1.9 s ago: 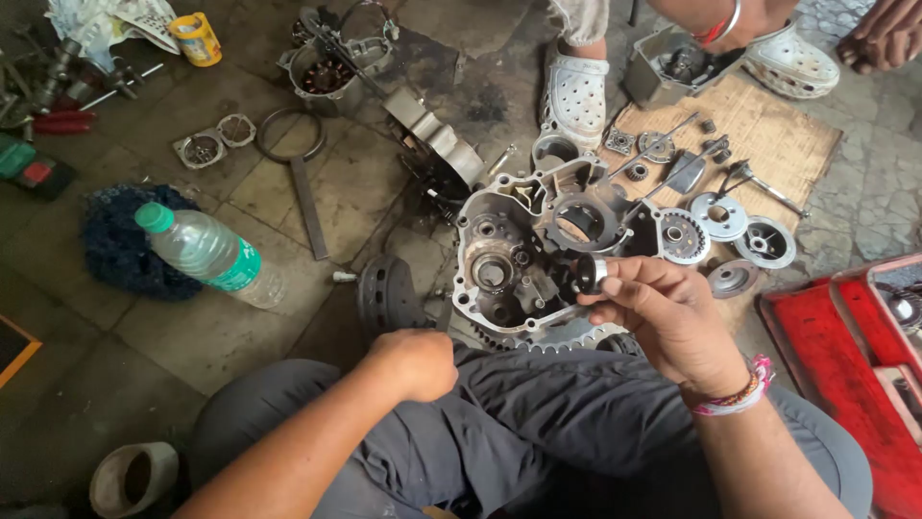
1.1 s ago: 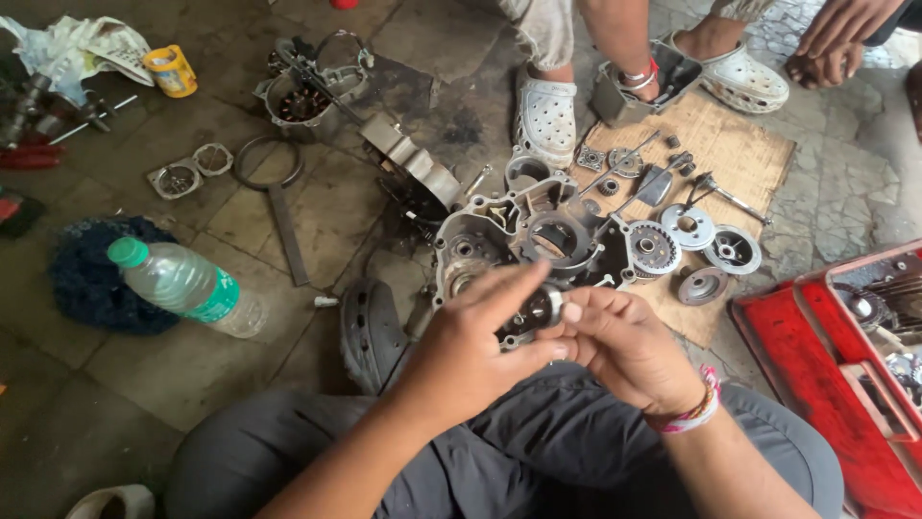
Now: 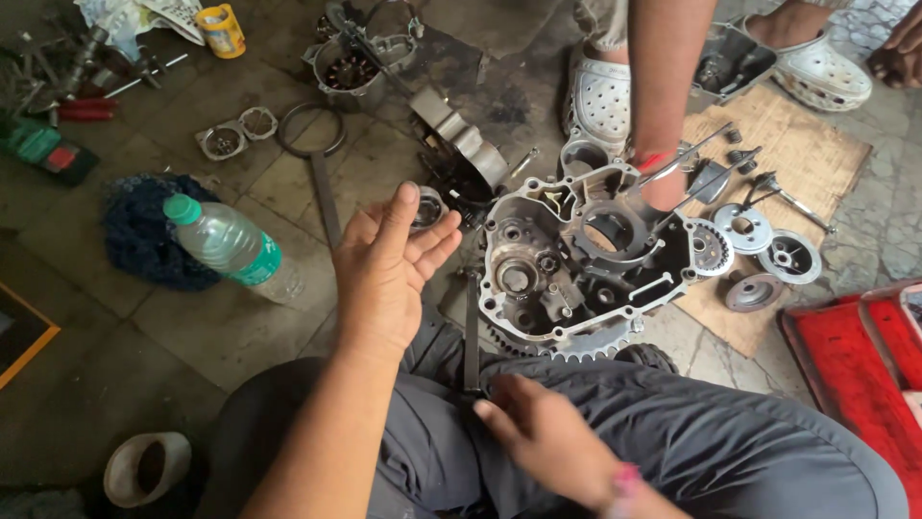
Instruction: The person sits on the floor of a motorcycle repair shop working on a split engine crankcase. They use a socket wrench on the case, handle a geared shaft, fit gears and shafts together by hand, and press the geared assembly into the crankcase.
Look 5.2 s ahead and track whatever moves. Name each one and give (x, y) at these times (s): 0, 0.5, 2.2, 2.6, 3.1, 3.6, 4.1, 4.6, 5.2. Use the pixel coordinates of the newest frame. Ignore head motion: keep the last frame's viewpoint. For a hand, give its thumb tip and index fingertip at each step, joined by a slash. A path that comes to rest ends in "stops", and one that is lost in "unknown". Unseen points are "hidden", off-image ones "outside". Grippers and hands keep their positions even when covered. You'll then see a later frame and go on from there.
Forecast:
small steel ball bearing: (425, 209) (439, 215) (521, 283) hidden hidden hidden (522, 276) hidden hidden
flat-handled steel socket wrench: (473, 334) (482, 324) (669, 426) (680, 353) (663, 352) (667, 353) (715, 284) (588, 212) (567, 219)
left hand: (406, 196)/(402, 206) (413, 208)/(431, 211) (507, 292)/(511, 270) (517, 295)/(511, 294) (515, 294)/(512, 287) (513, 293)/(514, 284) (500, 277)/(508, 245) (501, 280)/(504, 252) (512, 292)/(506, 242)
right hand: (483, 410)/(492, 381) (479, 362)/(477, 369) (701, 508)/(658, 481) (685, 396)/(651, 380) (672, 392)/(636, 385) (667, 399)/(634, 384) (692, 304)/(673, 275) (558, 234)/(562, 209) (542, 240)/(545, 211)

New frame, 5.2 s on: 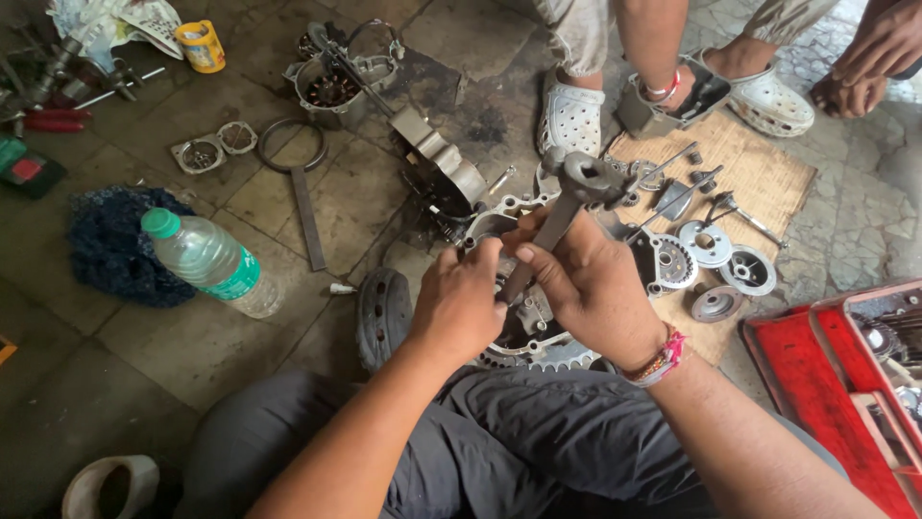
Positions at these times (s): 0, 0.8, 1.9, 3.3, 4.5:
flat-handled steel socket wrench: (550, 234) (512, 229) (570, 200) (528, 201) (533, 198)
left hand: (495, 303)/(490, 254) (550, 354)/(456, 256) stops
right hand: (525, 254)/(528, 225) (489, 253)/(492, 232) (541, 226)/(542, 199) (501, 226)/(503, 205) (514, 211)/(519, 187)

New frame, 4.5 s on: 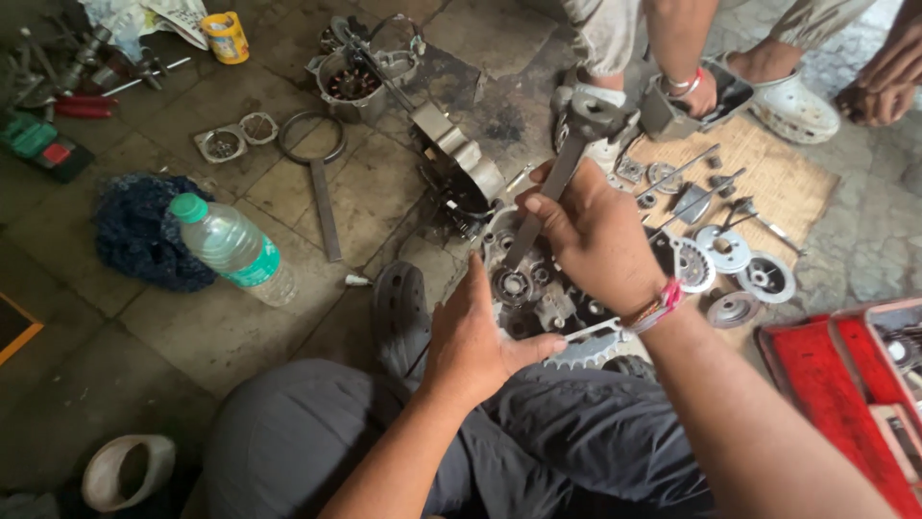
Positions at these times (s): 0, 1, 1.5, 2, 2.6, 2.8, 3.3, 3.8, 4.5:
flat-handled steel socket wrench: (552, 192) (563, 218) (527, 217) (583, 199) (576, 192) (540, 218) (574, 224) (545, 204) (572, 192)
right hand: (533, 204)/(538, 181) (540, 241)/(542, 217) (505, 241)/(507, 224) (552, 224)/(553, 207) (537, 219)/(536, 201) (513, 249)/(511, 230) (541, 257)/(543, 236) (517, 236)/(519, 218) (562, 193)/(571, 158)

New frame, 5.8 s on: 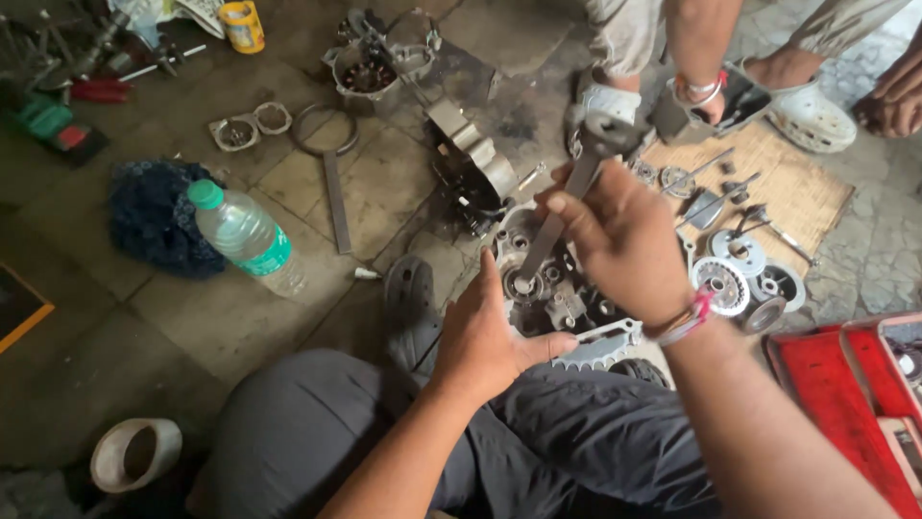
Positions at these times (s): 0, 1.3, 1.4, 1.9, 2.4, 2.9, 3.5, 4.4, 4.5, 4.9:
flat-handled steel socket wrench: (565, 206) (878, 294) (857, 328) (727, 387) (731, 380) stops
open crankcase half with long studs: (575, 270) (581, 273) (579, 274) (575, 272) (579, 272) (578, 279) (575, 279) (534, 295) stops
left hand: (570, 350)/(478, 251) (568, 346)/(478, 248) (566, 343)/(476, 249) (551, 328)/(473, 250) (549, 327)/(473, 251) (537, 293)/(473, 237) (519, 240)/(522, 247) (520, 332)/(489, 370) (515, 333)/(473, 372) (512, 334)/(498, 300)
right hand: (556, 206)/(558, 184) outside (848, 326)/(847, 321) (715, 399)/(717, 400) (757, 378)/(740, 367) (642, 304)/(660, 287) (645, 301)/(627, 309) (629, 268)/(625, 263) (637, 262)/(630, 259) (825, 297)/(798, 280)

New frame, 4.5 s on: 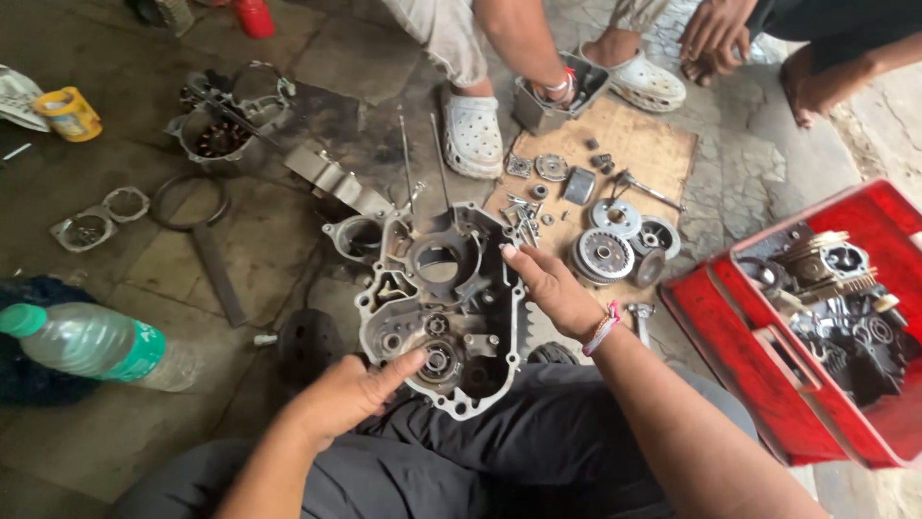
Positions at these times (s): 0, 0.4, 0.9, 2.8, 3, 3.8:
transmission shaft with stacked gears: hidden hidden hidden (744, 490) (830, 498) outside
left hand: (413, 358)/(389, 406) (400, 365)/(393, 328) (309, 410)/(269, 370) unknown
right hand: (513, 255)/(517, 249) (666, 248)/(649, 234) (805, 382)/(789, 371) (736, 505)/(756, 467) (845, 517)/(818, 461) outside/(720, 492)

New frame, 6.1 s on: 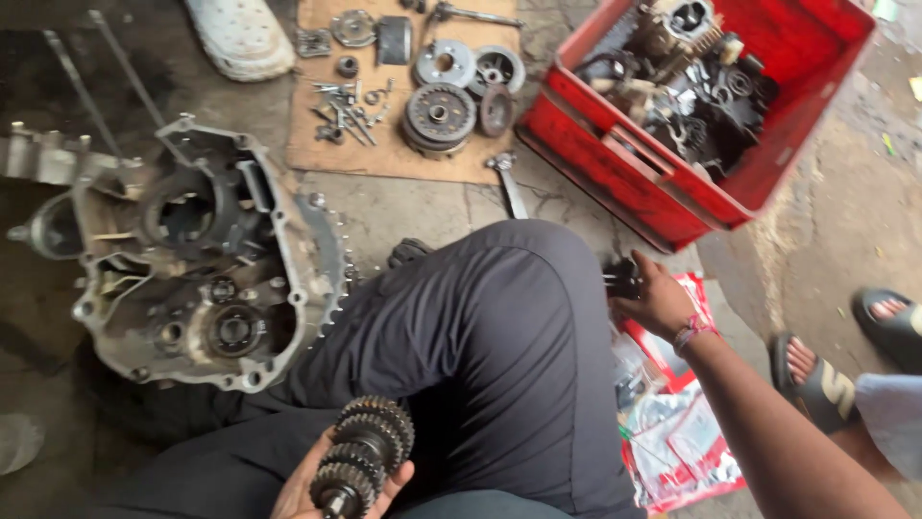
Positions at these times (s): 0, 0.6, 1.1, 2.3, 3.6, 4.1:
transmission shaft with stacked gears: (362, 457) (369, 476) (263, 498) outside (375, 233) hidden
dark gear selector drum assembly: (622, 277) (663, 278) hidden (293, 427) (271, 424) hidden
left hand: (331, 433)/(366, 422) (343, 483)/(370, 433) outside/(270, 465) outside (21, 260)/(41, 271) (159, 206)/(164, 216)
right hand: (613, 304)/(636, 250) (662, 275)/(658, 250) unknown

